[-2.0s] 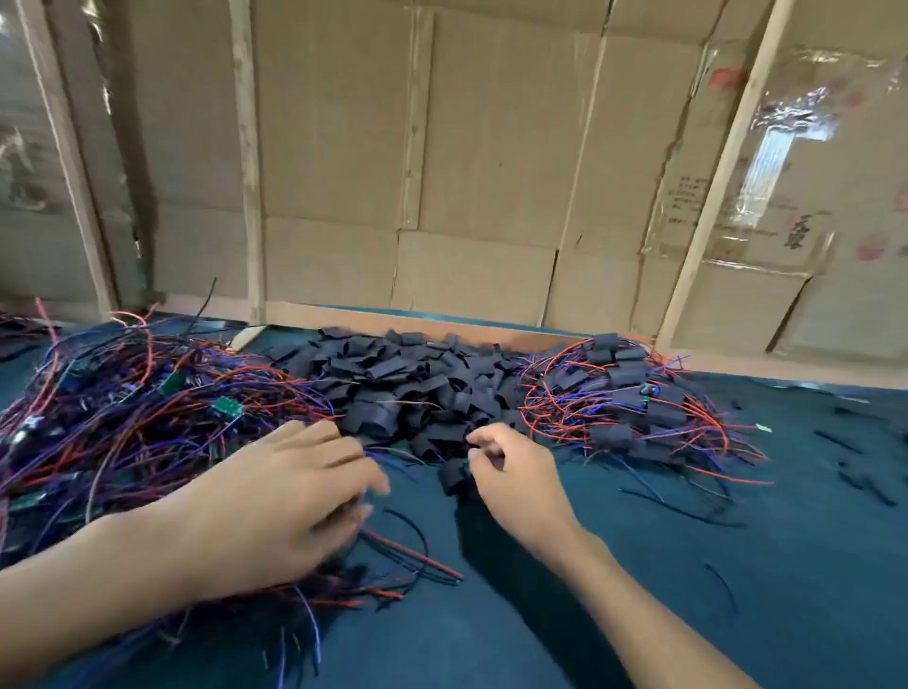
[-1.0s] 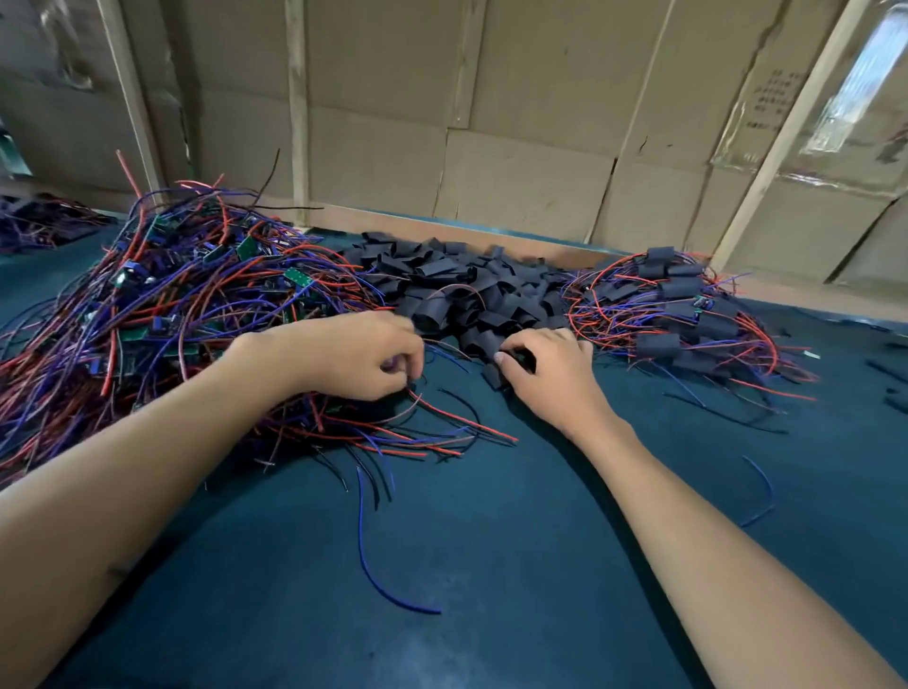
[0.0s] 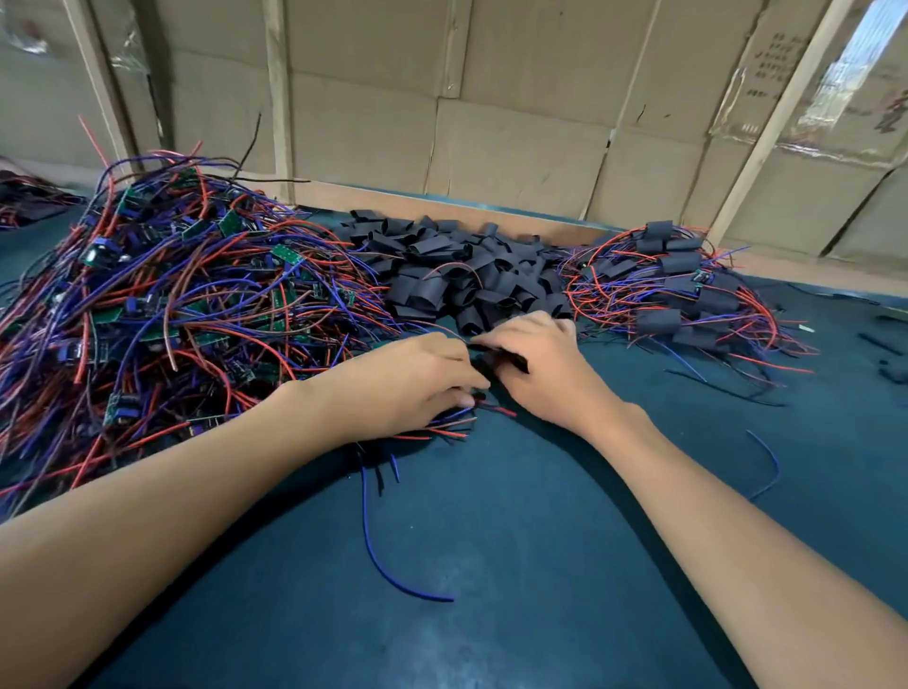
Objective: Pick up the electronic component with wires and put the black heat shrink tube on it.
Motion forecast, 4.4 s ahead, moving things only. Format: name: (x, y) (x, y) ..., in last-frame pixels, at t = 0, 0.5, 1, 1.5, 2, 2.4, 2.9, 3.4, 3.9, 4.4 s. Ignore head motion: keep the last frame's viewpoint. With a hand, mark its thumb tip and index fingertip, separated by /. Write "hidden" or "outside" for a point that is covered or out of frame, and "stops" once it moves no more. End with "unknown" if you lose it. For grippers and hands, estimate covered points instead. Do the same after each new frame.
black heat shrink tube: (511, 362) (528, 364) (538, 355) (530, 360) (533, 367) (542, 367) (576, 349) (542, 355) (537, 374) (529, 378)
small circuit board with wires: (468, 398) (470, 364) (475, 329) (478, 350) (488, 357) (467, 360) (457, 329) (477, 352) (503, 357) (516, 373)
left hand: (474, 390)/(492, 372) (462, 362)/(472, 358) (469, 325)/(491, 316) (479, 348)/(480, 348) (480, 354)/(483, 349) (484, 378)/(488, 335) (461, 332)/(459, 301) (487, 364)/(505, 318) (505, 361)/(505, 348) (497, 364)/(496, 357)
right hand: (499, 353)/(473, 338) (533, 353)/(511, 320) (533, 360)/(519, 330) (516, 377)/(508, 324) (512, 382)/(506, 342) (522, 374)/(518, 374) (558, 355)/(556, 339) (540, 363)/(528, 321) (523, 389)/(519, 343) (512, 393)/(503, 358)

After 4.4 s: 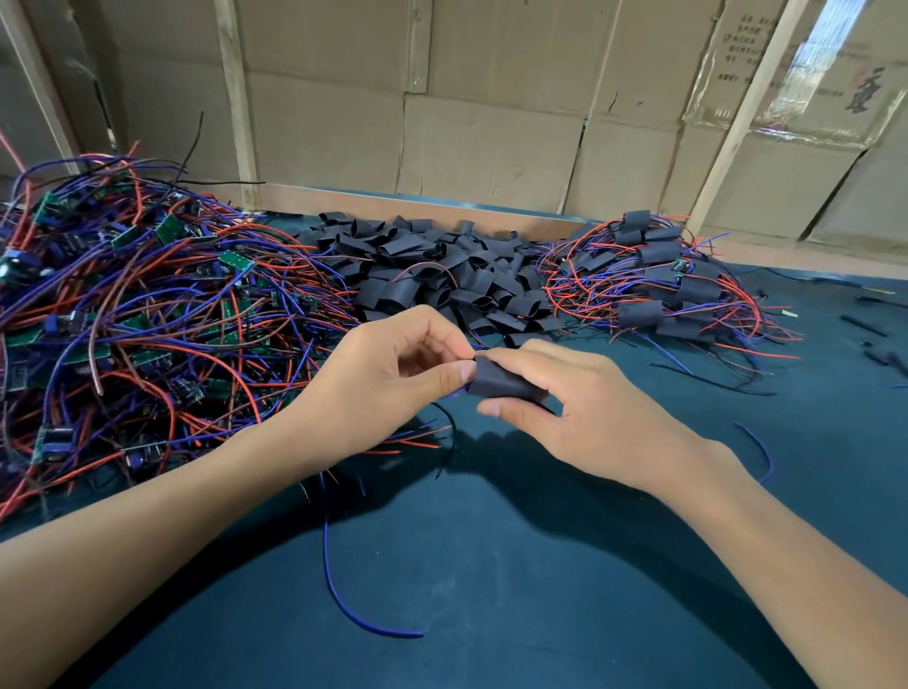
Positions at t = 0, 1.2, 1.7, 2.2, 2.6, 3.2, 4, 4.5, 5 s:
black heat shrink tube: (504, 381) (647, 334) (688, 355) stops
small circuit board with wires: (490, 376) (647, 334) (688, 355) stops
small circuit board with wires: hidden (419, 340) (496, 374) (481, 413) (496, 419) (572, 375) (582, 351) (543, 339) (520, 368)
black heat shrink tube: hidden (499, 369) (499, 369) (499, 369) (499, 369) (499, 369) (485, 393) (477, 355) (474, 366)
left hand: (468, 368)/(466, 360) (401, 325)/(414, 324) (450, 402)/(462, 347) (446, 399)/(454, 388) (452, 386)/(434, 392) (504, 316)/(504, 317) (466, 392)/(506, 380) (479, 382)/(489, 361) (473, 390)/(478, 345)
right hand: (486, 399)/(476, 360) (602, 320)/(586, 300) (533, 354)/(522, 359) (486, 421)/(475, 403) (510, 420)/(477, 405) (533, 380)/(525, 373) (573, 340)/(575, 370) (549, 333)/(530, 353) (523, 364)/(512, 381)

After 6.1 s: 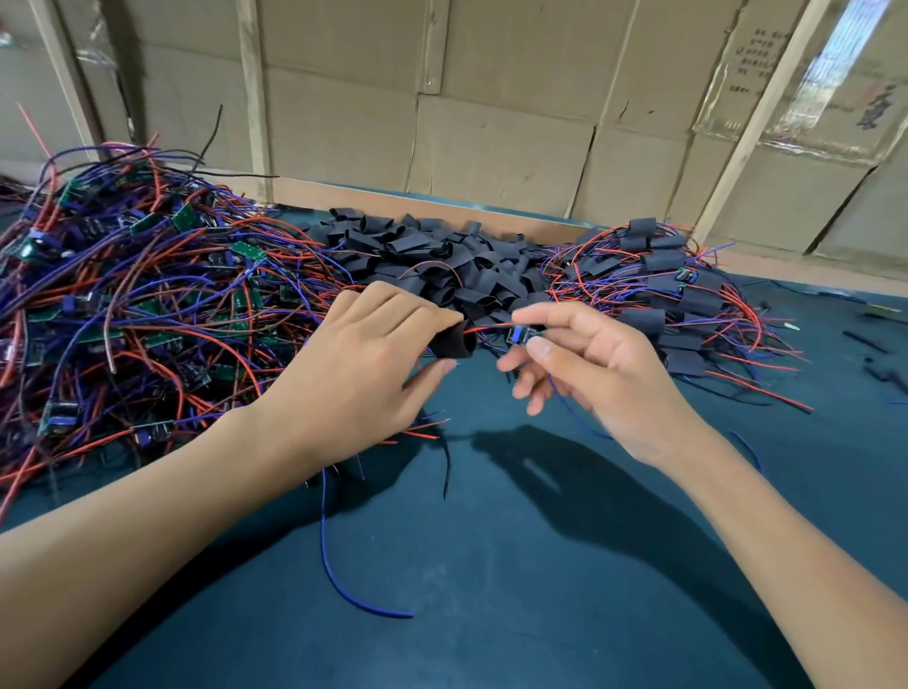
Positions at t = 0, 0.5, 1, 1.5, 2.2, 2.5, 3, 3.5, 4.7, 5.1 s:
small circuit board with wires: (521, 335) (496, 356) (503, 358) (502, 358) (496, 374) (493, 371) (662, 369) hidden hidden hidden
black heat shrink tube: (453, 341) (474, 348) (475, 354) (471, 350) (483, 371) (493, 371) (662, 369) hidden hidden hidden
small circuit board with wires: hidden hidden hidden hidden hidden hidden hidden (428, 360) (455, 349) (454, 364)
black heat shrink tube: hidden hidden hidden hidden hidden hidden (525, 361) (553, 371) (524, 345) (526, 359)
left hand: (446, 358)/(446, 316) (458, 363)/(468, 319) (457, 370)/(477, 328) (455, 360)/(475, 325) (465, 377)/(489, 342) (484, 390)/(498, 329) (360, 353)/(357, 353) (445, 364)/(451, 360) (461, 337)/(472, 331) (477, 375)/(492, 322)
right hand: (531, 347)/(516, 323) (516, 368)/(509, 361) (512, 372)/(509, 362) (516, 375)/(510, 372) (498, 401)/(513, 382) (519, 376)/(511, 367) (658, 388)/(647, 360) (518, 378)/(524, 368) (508, 385)/(497, 377) (508, 351)/(499, 390)

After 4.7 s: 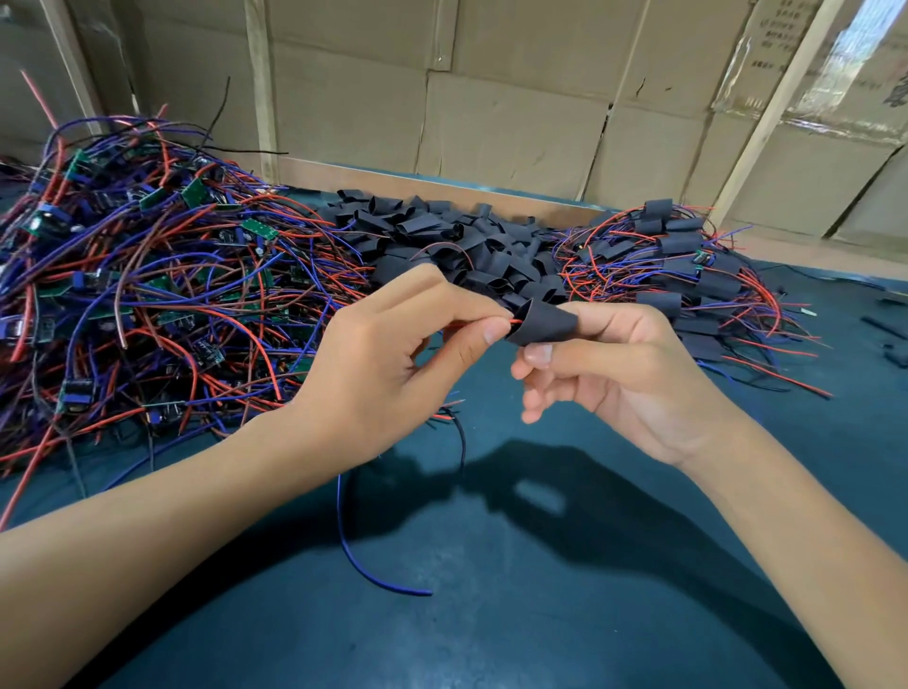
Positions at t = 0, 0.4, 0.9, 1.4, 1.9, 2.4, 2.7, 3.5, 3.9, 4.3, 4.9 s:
small circuit board with wires: (475, 325) (473, 341) (441, 322) (459, 327) (491, 370) (492, 356) (493, 347) (488, 343) (501, 341) (525, 353) (762, 267)
black heat shrink tube: (542, 324) (544, 338) (574, 334) (558, 353) (530, 375) (527, 365) (524, 358) (521, 357) (526, 342) (527, 352) (761, 267)
left hand: (482, 313)/(492, 307) (498, 351)/(512, 299) (454, 316)/(389, 341) (472, 334)/(483, 288) (506, 393)/(502, 353) (513, 377)/(472, 338) (509, 366)/(477, 329) (507, 353)/(477, 326) (478, 341)/(494, 329) (486, 343)/(499, 319) (448, 376)/(440, 366)
right hand: (530, 363)/(518, 354) (529, 327)/(521, 367) (566, 323)/(545, 317) (526, 373)/(524, 330) (514, 405)/(508, 364) (498, 391)/(494, 347) (493, 388)/(491, 340) (488, 384)/(489, 352) (497, 357)/(498, 331) (501, 369)/(500, 338) (739, 276)/(734, 241)

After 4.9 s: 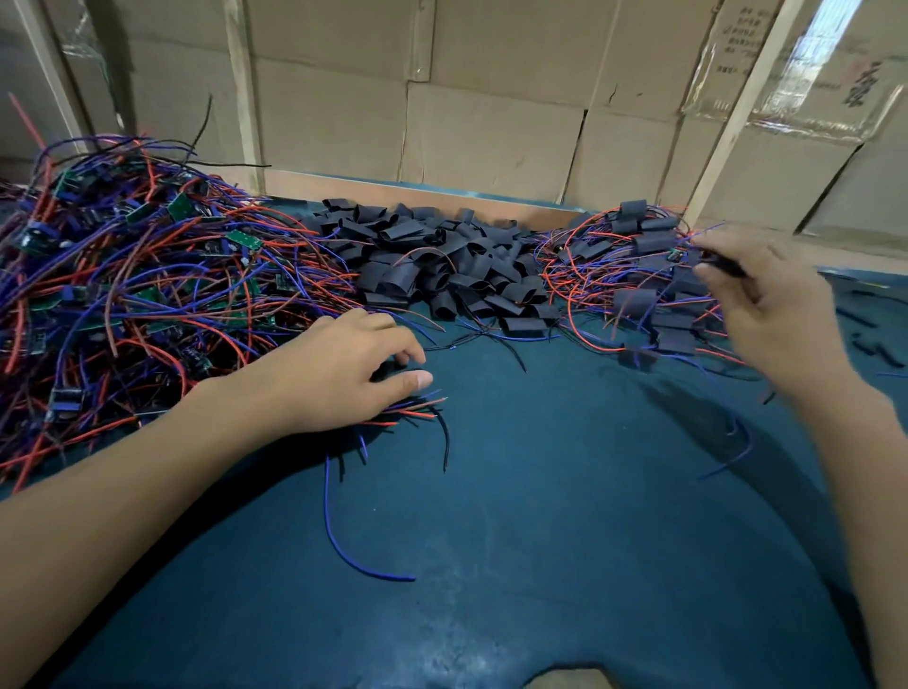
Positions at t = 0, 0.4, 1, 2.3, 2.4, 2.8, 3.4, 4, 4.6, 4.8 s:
small circuit board with wires: (724, 263) (676, 329) (673, 338) stops
black heat shrink tube: (724, 263) (676, 329) (673, 338) stops
small circuit board with wires: hidden hidden (393, 388) (471, 392) (468, 400) (501, 392) (554, 363) (545, 341) (551, 361) (550, 365)
black heat shrink tube: hidden hidden hidden hidden hidden hidden (402, 270) (456, 320) (456, 332) (463, 339)
left hand: (429, 375)/(423, 367) (429, 372)/(425, 368) (416, 401)/(414, 400) (458, 390)/(435, 403) (453, 354)/(432, 407) (416, 286)/(419, 257) (399, 288)/(369, 275) (451, 348)/(443, 308) (447, 356)/(448, 310) (449, 353)/(453, 314)
right hand: (704, 272)/(698, 240) (651, 335)/(656, 306) (526, 363)/(516, 352) (599, 363)/(567, 334) (576, 340)/(539, 288) (489, 407)/(479, 388) (520, 358)/(535, 375) (524, 337)/(511, 338) (517, 361)/(532, 380) (511, 371)/(533, 392)

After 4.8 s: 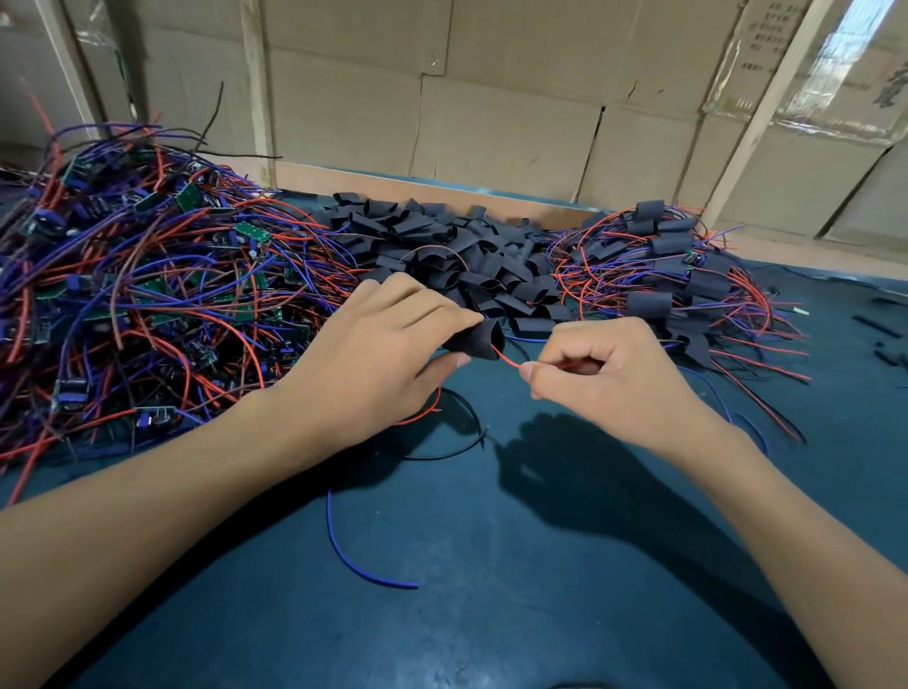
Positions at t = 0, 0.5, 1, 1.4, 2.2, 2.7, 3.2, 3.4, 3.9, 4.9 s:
small circuit board with wires: (565, 368) (551, 368) (541, 377) (519, 339) (500, 341) (556, 293) (682, 351) stops
black heat shrink tube: (475, 338) (481, 356) (417, 311) (446, 320) (487, 339) (556, 293) (682, 351) stops
small circuit board with wires: (324, 413) (324, 413) (324, 413) (324, 413) (324, 413) (324, 413) (324, 413) (324, 413) (334, 412) (431, 344)
left hand: (459, 352)/(464, 312) (458, 349)/(464, 338) (403, 308)/(404, 303) (432, 336)/(435, 291) (467, 344)/(467, 306) (457, 333)/(467, 262) (366, 331)/(361, 306) (355, 327)/(357, 320) (390, 307)/(395, 310) (447, 351)/(453, 337)
right hand: (523, 372)/(545, 395) (504, 363)/(513, 382) (533, 358)/(552, 371) (535, 345)/(533, 335) (509, 338)/(529, 350) (577, 298)/(587, 282) (695, 368)/(673, 350) (568, 329)/(564, 314) (443, 413)/(435, 413) (536, 345)/(540, 360)

